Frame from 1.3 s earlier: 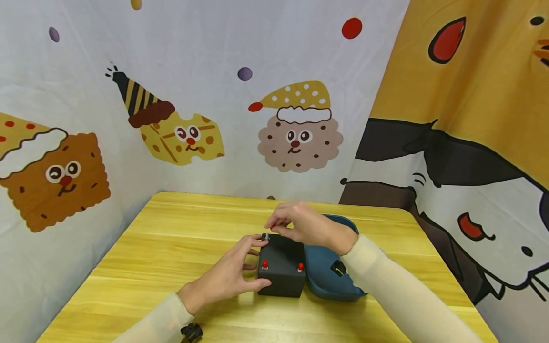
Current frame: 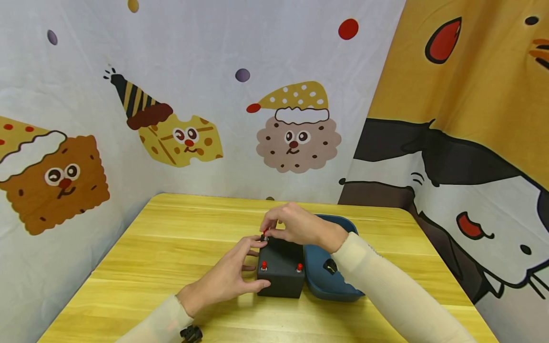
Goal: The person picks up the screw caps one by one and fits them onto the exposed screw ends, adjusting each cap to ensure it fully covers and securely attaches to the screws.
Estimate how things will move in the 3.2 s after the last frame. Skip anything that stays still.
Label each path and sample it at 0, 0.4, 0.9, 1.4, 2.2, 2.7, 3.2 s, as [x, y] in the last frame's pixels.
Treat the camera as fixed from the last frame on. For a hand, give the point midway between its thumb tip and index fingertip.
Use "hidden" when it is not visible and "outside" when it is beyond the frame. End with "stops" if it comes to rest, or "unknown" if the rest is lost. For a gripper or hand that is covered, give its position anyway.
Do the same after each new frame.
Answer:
right hand: [265, 237] [266, 237] [266, 239] [265, 238] [266, 240] [271, 239] [277, 238]

